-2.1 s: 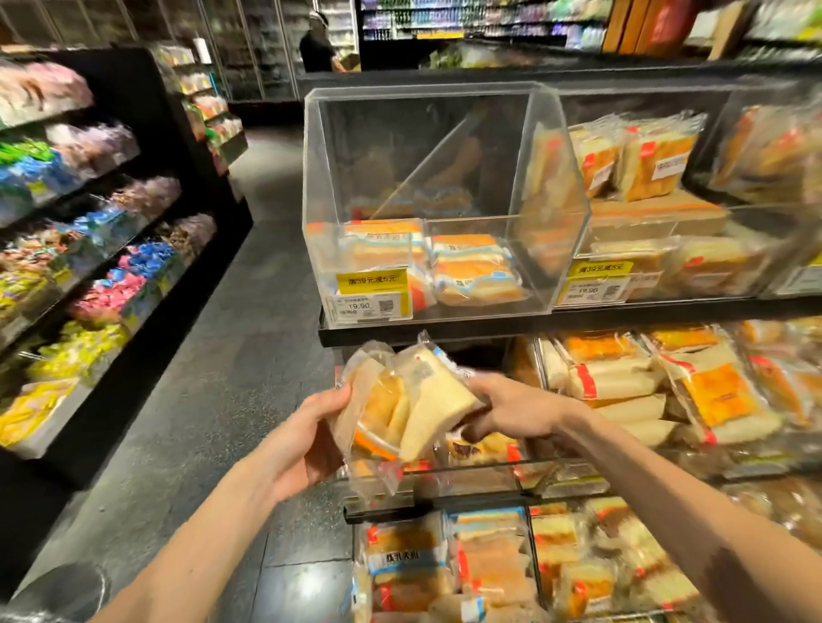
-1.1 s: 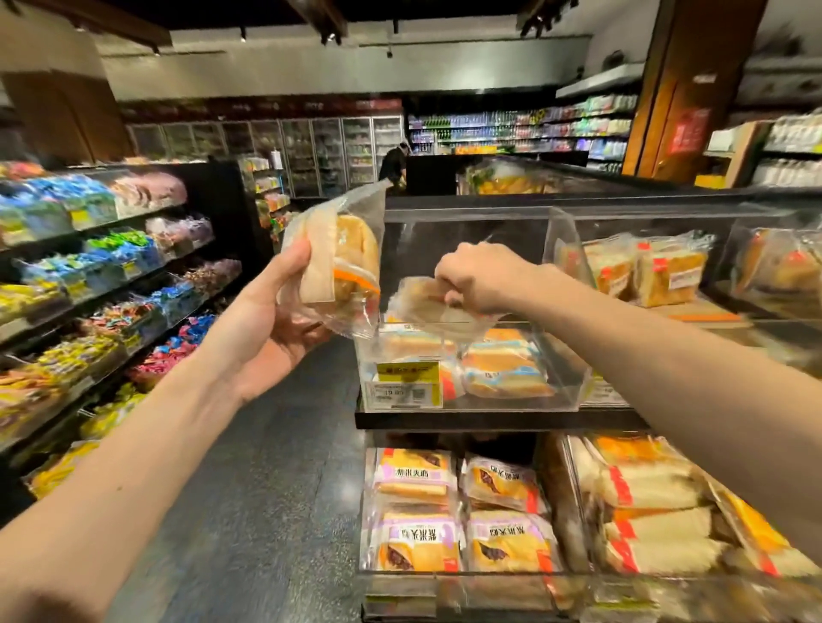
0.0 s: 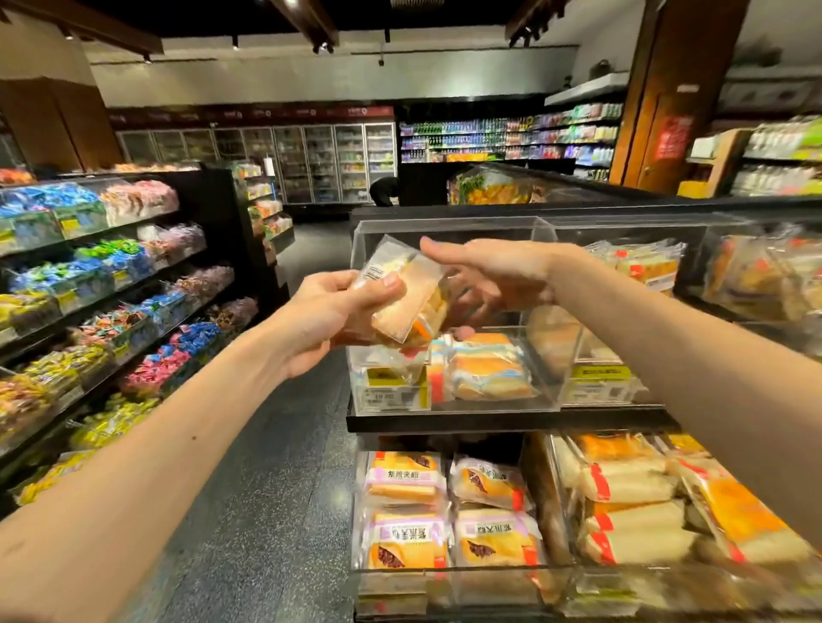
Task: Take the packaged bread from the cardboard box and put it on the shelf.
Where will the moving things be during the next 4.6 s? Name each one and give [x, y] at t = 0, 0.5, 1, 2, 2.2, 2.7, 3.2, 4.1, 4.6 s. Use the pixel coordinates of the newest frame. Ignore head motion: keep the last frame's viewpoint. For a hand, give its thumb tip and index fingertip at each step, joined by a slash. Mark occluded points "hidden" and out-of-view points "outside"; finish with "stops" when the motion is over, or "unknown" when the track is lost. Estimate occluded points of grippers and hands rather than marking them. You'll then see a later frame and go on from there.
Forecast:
orange-striped round pancake pack: [405, 295] outside outside outside outside outside hidden hidden hidden
left hand: [403, 286]/[403, 289] [811, 476]/outside outside outside outside outside outside unknown
right hand: [419, 247]/[416, 302] outside outside outside outside outside outside unknown

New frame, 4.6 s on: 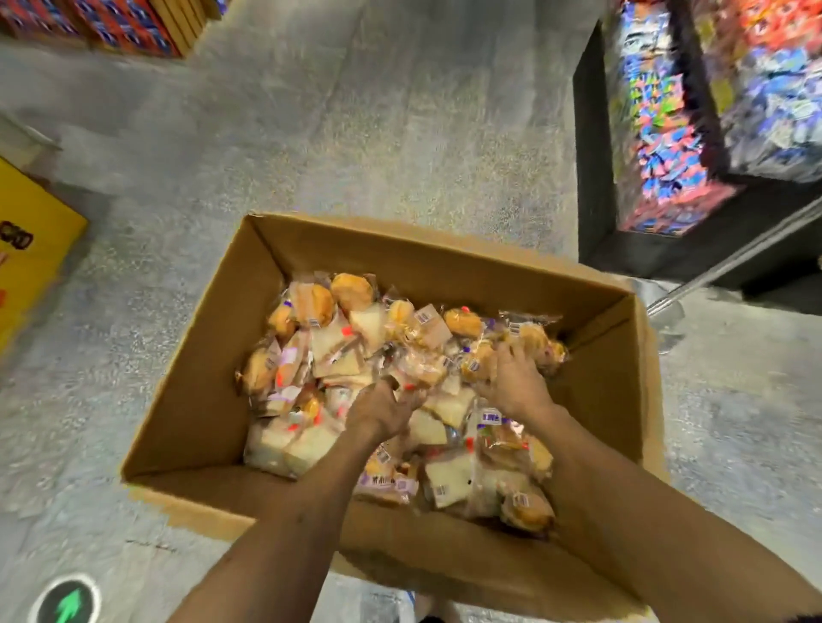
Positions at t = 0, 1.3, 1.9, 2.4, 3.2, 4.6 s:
orange-striped round pancake pack: [417, 367] [375, 365] [392, 449] hidden hidden hidden
purple-striped round bun pack: hidden [388, 423] [411, 580] hidden hidden hidden
purple-striped swirl bread pack: [479, 362] [446, 385] outside hidden hidden hidden
left hand: [427, 389]/[396, 389] [393, 397]/[380, 390] [416, 533]/[421, 503] unknown
right hand: [471, 385]/[493, 347] [450, 413]/[453, 367] outside unknown

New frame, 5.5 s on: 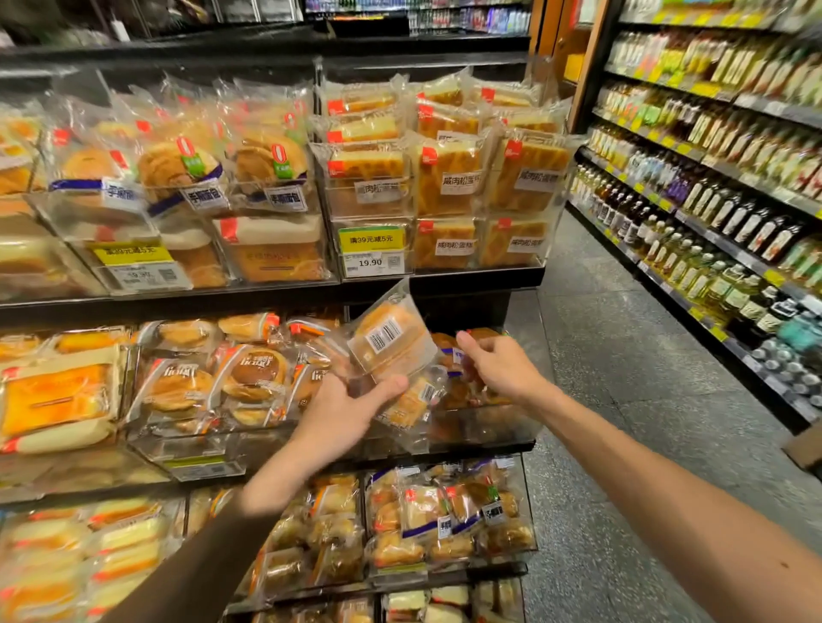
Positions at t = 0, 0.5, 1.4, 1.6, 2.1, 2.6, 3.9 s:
orange-striped round pancake pack: [387, 340] [464, 406] [538, 360] [537, 356] [510, 358] [389, 366] [254, 362]
purple-striped round bun pack: [411, 398] [413, 353] [449, 337] [455, 332] [444, 337] hidden hidden
left hand: [409, 374]/[393, 356] [409, 415]/[443, 339] [411, 359]/[451, 335] [415, 368]/[454, 322] [441, 341]/[456, 310] [384, 405]/[371, 343] [215, 344]/[225, 338]
right hand: [455, 333]/[464, 370] [467, 383]/[460, 385] [551, 335]/[552, 345] [550, 333]/[551, 344] [516, 334]/[521, 343] [399, 346]/[413, 353] [262, 358]/[282, 341]

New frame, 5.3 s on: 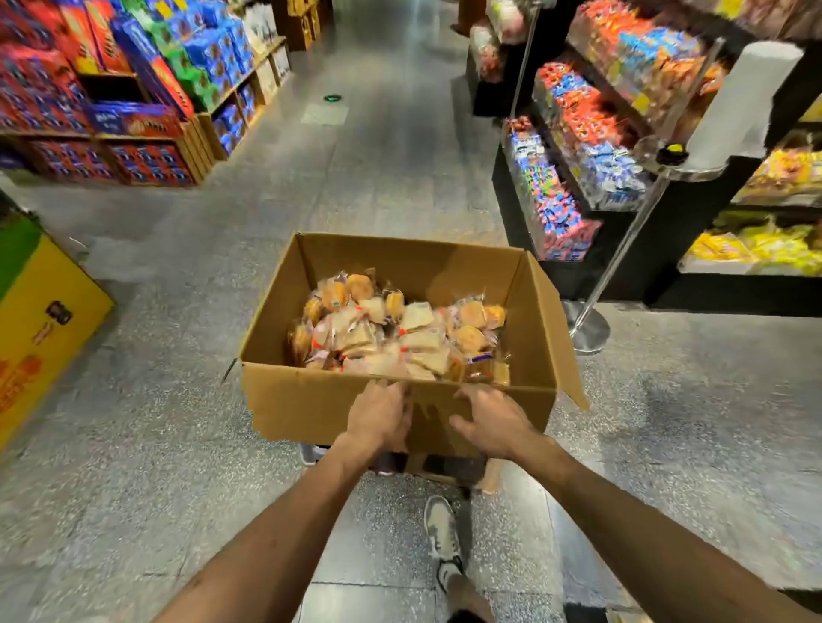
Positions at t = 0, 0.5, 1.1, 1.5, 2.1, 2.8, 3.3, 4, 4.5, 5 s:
blue-label sandwich bread pack: hidden hidden hidden hidden [385, 368] [408, 335] [388, 268] [494, 257] outside hidden
purple-label sandwich bread pack: [417, 316] [417, 316] [417, 316] [414, 340] [416, 351] [452, 325] [419, 280] [546, 272] hidden hidden
blue-label sandwich bread pack: hidden hidden hidden hidden [416, 356] [477, 324] [453, 279] [609, 287] hidden hidden
left hand: [411, 397]/[408, 390] [399, 351]/[392, 351] [396, 364]/[388, 363] [381, 378]/[363, 355] [393, 367]/[381, 358] [407, 339]/[414, 331] [386, 265]/[384, 258] [468, 277]/[494, 265] outside unknown
right hand: [450, 416]/[455, 393] [426, 322]/[432, 318] [410, 316]/[418, 306] [416, 342]/[426, 328] [416, 358]/[427, 344] [460, 329]/[472, 323] [421, 274]/[449, 285] [542, 279]/[560, 278] outside unknown

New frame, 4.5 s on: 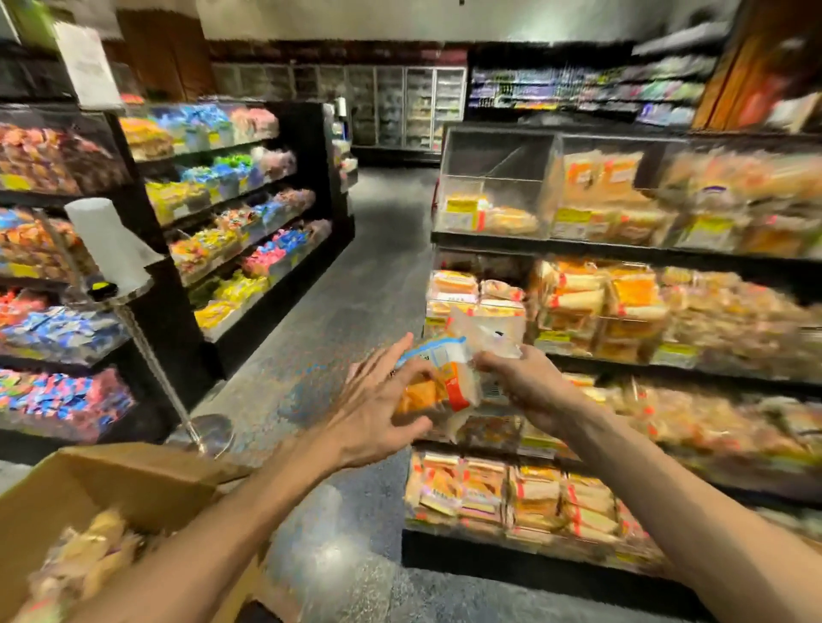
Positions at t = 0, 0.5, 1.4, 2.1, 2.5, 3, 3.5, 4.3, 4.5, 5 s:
blue-label sandwich bread pack: [433, 379] [538, 257] [522, 179] [515, 201] stops
purple-label sandwich bread pack: [473, 349] [585, 268] [568, 166] [566, 155] [539, 146] [494, 125] [496, 134] [502, 144] [503, 171] [481, 257]
blue-label sandwich bread pack: [501, 334] [623, 254] [601, 145] [597, 139] [569, 131] [529, 139] [521, 202] [516, 210] stops
left hand: [434, 423]/[435, 370] [551, 284]/[532, 242] [513, 192]/[520, 169] [547, 145]/[543, 169] [537, 157]/[535, 155] [491, 137]/[487, 128] [493, 144]/[484, 136] [498, 145]/[498, 142] [492, 191]/[489, 160] [466, 285]/[470, 270]
right hand: [468, 357]/[470, 357] [582, 268]/[584, 271] [580, 155]/[583, 158] [576, 152]/[580, 152] [559, 131]/[557, 145] [534, 137]/[536, 141] [515, 205]/[512, 198] [511, 144]/[505, 167] [516, 174]/[509, 176] [488, 277]/[494, 287]

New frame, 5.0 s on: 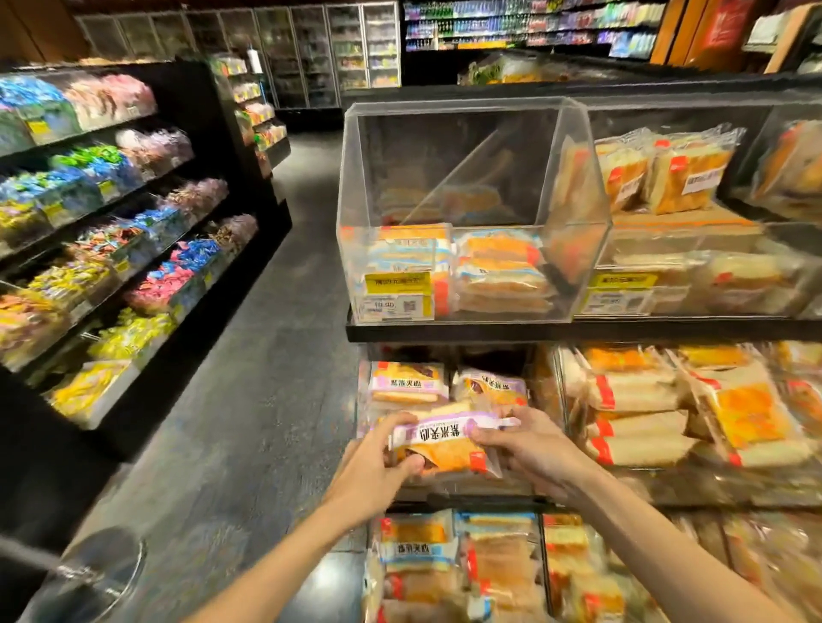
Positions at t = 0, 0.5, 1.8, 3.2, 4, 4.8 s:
purple-label sandwich bread pack: [447, 443] [414, 436] hidden hidden hidden outside
left hand: [421, 458]/[425, 419] [375, 441]/[388, 416] outside outside outside outside
right hand: [465, 437]/[476, 434] [431, 440]/[440, 426] outside outside outside outside

